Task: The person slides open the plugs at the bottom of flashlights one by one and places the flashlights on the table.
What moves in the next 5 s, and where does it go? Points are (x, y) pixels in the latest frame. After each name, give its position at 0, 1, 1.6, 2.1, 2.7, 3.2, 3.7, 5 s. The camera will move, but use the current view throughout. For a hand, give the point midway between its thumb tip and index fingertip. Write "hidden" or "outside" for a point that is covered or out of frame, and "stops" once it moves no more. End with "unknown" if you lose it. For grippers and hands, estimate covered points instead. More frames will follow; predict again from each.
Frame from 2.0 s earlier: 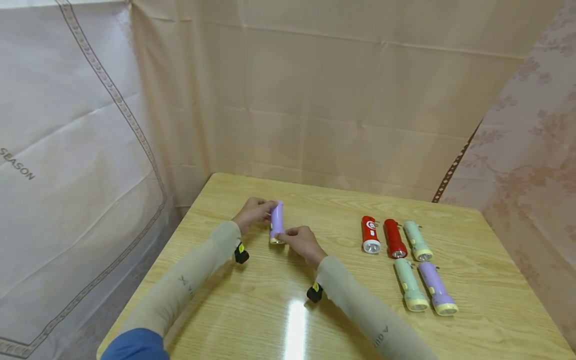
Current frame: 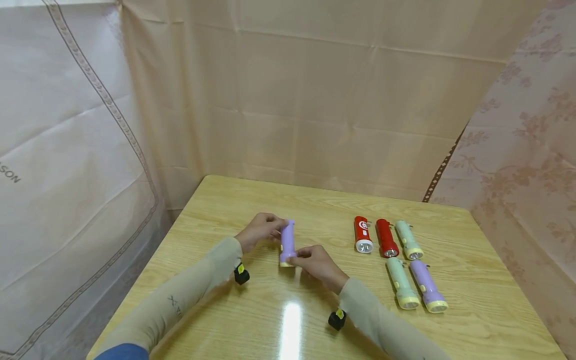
purple flashlight with yellow rim: (287, 244) (296, 250) (299, 252) (301, 254) (301, 253) (301, 253) (301, 254) (305, 266)
left hand: (288, 224) (297, 229) (300, 232) (302, 233) (302, 233) (302, 233) (302, 233) (309, 255)
right hand: (288, 258) (297, 264) (301, 268) (302, 269) (303, 268) (302, 268) (302, 267) (303, 278)

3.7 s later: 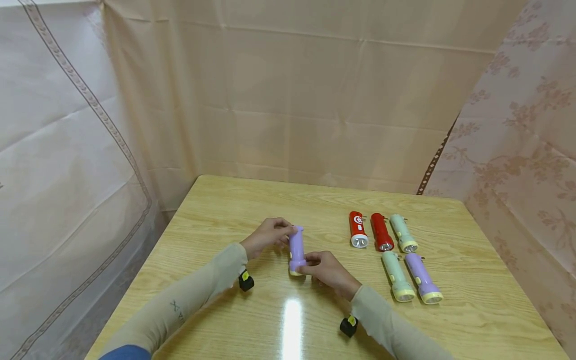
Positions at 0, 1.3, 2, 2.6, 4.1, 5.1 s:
purple flashlight with yellow rim: (297, 251) (300, 264) (301, 268) stops
left hand: (297, 230) (304, 251) (303, 259) (304, 254) stops

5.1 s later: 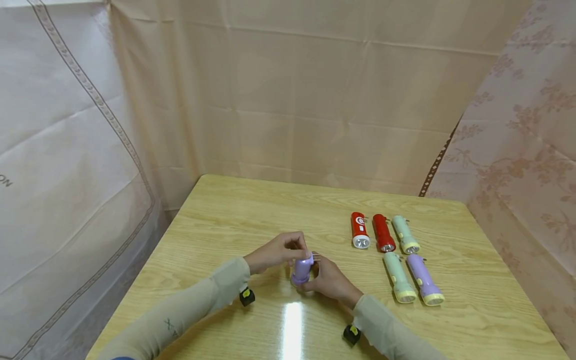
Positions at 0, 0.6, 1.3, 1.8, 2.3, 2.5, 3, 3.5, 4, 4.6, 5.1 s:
purple flashlight with yellow rim: (302, 268) (302, 267) (301, 262) (299, 263) (298, 262) (298, 262) (297, 261) (297, 261) (300, 262) (306, 263) (314, 263)
left hand: (308, 255) (307, 259) (306, 248) (303, 242) (301, 240) (301, 239) (300, 239) (299, 238) (301, 240) (307, 240) (317, 240)
right hand: (298, 273) (298, 274) (301, 275) (300, 278) (300, 277) (300, 276) (298, 275) (298, 275) (300, 278) (305, 277) (314, 276)

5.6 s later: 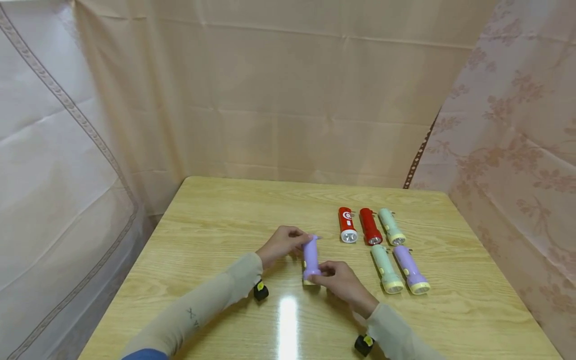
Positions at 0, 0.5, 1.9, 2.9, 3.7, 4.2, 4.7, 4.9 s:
purple flashlight with yellow rim: (311, 260) (320, 258) (340, 261) (346, 262) (350, 264) stops
left hand: (312, 238) (322, 236) (343, 239) (348, 242) (351, 244) stops
right hand: (311, 273) (321, 270) (341, 273) (349, 273) (352, 275) stops

